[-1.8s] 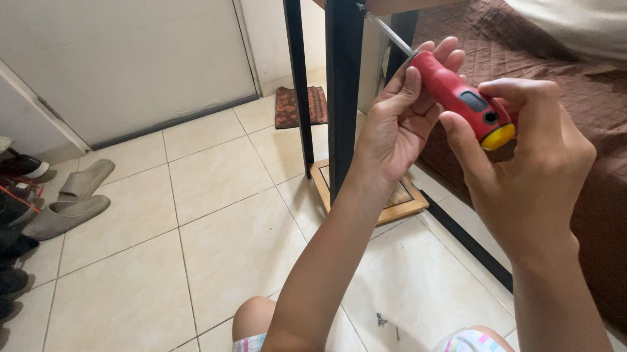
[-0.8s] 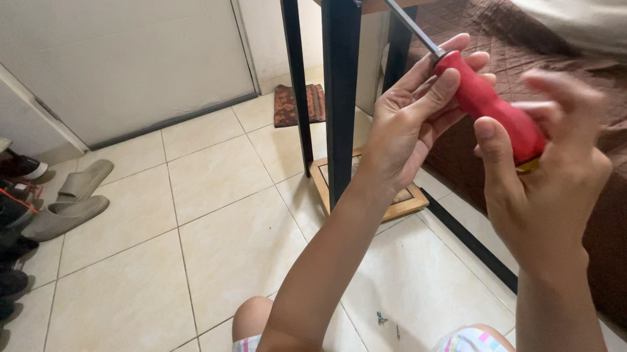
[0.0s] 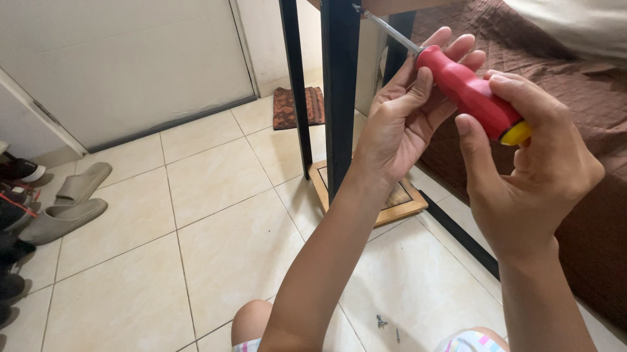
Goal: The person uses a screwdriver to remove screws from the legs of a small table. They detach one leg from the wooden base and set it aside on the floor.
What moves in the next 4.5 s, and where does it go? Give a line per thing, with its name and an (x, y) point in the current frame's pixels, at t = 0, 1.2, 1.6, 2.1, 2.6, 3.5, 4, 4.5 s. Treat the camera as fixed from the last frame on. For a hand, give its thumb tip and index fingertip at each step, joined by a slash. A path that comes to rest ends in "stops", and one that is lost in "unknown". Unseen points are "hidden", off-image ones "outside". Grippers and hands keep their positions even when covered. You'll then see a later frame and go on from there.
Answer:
red-handled screwdriver: (447, 74) (427, 88) (435, 75) (428, 75) (436, 73) (432, 73) (469, 93) (500, 120)
small metal screw: (358, 8) (358, 6) (356, 6) (357, 5) (357, 6) (357, 6) (357, 3) (379, 16)
left hand: (423, 70)/(440, 38) (404, 75)/(427, 61) (404, 75)/(426, 55) (397, 75)/(425, 66) (407, 70)/(438, 69) (417, 81)/(436, 51) (402, 88)/(398, 75) (344, 12)/outside
right hand: (462, 113)/(497, 91) (454, 143)/(458, 117) (457, 127)/(488, 100) (453, 134)/(505, 86) (476, 124)/(466, 101) (454, 129)/(475, 94) (494, 150)/(540, 115) (522, 170)/(567, 145)

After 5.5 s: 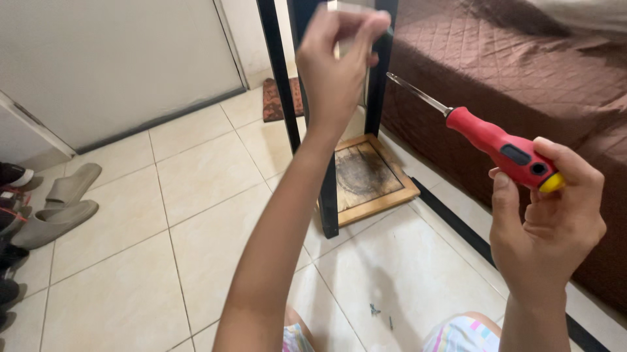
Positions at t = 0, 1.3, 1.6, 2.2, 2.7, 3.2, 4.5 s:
red-handled screwdriver: (474, 129) (369, 258) (361, 281) (353, 278) stops
small metal screw: (389, 31) (356, 292) hidden hidden hidden hidden hidden
left hand: (376, 30)/(371, 27) (357, 286)/(355, 282) (331, 270)/(329, 261) (339, 209)/(318, 199) stops
right hand: (498, 171)/(539, 147) (391, 276)/(392, 270) (375, 302)/(369, 286) (365, 302)/(360, 285) (364, 303)/(360, 285) (364, 303)/(359, 286) (361, 308)/(360, 284)

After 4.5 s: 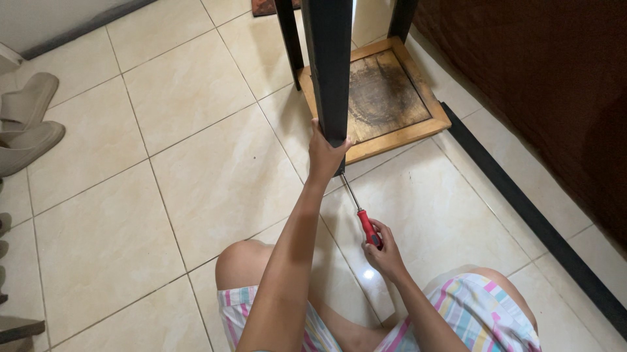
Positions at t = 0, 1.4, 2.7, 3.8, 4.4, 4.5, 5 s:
right hand: (369, 246)/(371, 220) (370, 222)/(358, 226) (361, 224)/(370, 221) (367, 224)/(360, 224) (369, 223)/(360, 222) (362, 225)/(360, 223) (367, 223)/(353, 227)

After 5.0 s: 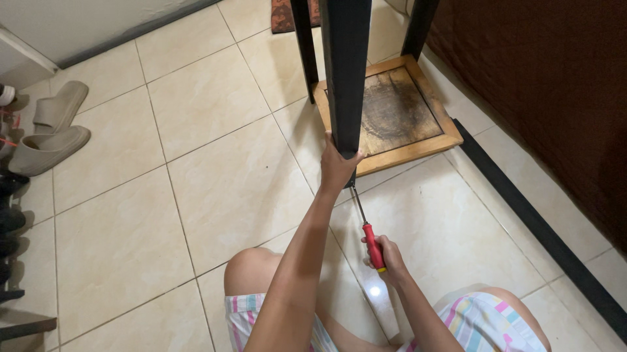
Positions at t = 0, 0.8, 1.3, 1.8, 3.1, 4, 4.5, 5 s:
left hand: (363, 151)/(339, 134) (364, 242)/(361, 244) (387, 265)/(376, 261) (377, 258)/(381, 256) (380, 227)/(373, 229) (378, 224)/(374, 228) (374, 223)/(371, 219) (374, 228)/(375, 224)
right hand: (376, 236)/(363, 240) (365, 239)/(380, 236) (378, 235)/(375, 230) (376, 245)/(375, 237) (372, 249)/(386, 241) (373, 250)/(383, 245) (384, 249)/(387, 250) (396, 247)/(389, 251)

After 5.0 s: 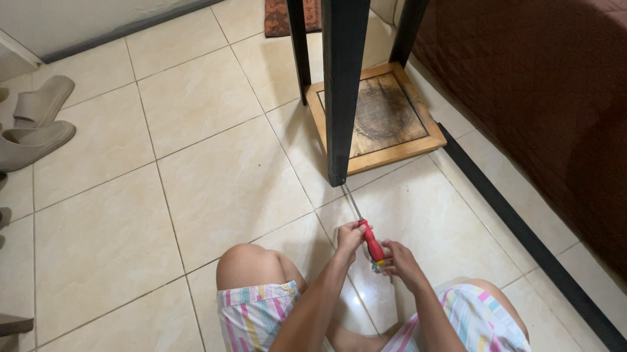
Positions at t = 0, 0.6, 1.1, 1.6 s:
right hand: (386, 242)/(379, 246) (365, 254)/(376, 245) (366, 252)/(375, 243) (378, 248)/(371, 243)

